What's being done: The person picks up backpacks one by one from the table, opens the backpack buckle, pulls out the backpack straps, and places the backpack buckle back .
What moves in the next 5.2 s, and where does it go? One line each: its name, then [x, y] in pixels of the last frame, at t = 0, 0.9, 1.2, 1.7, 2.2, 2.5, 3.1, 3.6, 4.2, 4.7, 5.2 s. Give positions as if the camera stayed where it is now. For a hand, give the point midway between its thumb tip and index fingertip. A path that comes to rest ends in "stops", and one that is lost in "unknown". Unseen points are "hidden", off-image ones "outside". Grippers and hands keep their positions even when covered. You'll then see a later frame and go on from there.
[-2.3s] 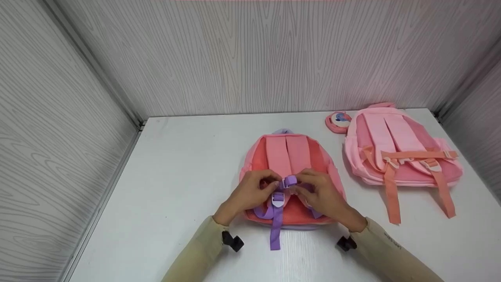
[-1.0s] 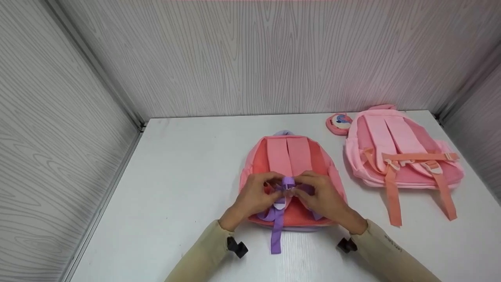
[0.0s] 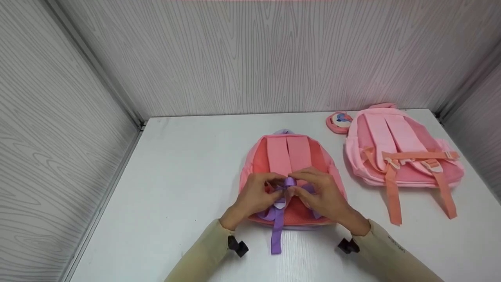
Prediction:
left hand: [284, 182] [285, 182] [285, 182] [285, 180] [284, 182] [284, 182] [289, 180] [294, 180] [302, 179] [314, 181] [321, 179]
right hand: [285, 180] [288, 177] [290, 176] [301, 171] [318, 168] [323, 168] [333, 167] [336, 169] [336, 171] stops

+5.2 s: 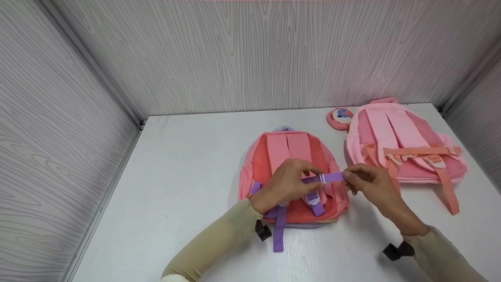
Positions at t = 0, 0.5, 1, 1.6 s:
left hand: [321, 177] [329, 177] [335, 178] unknown

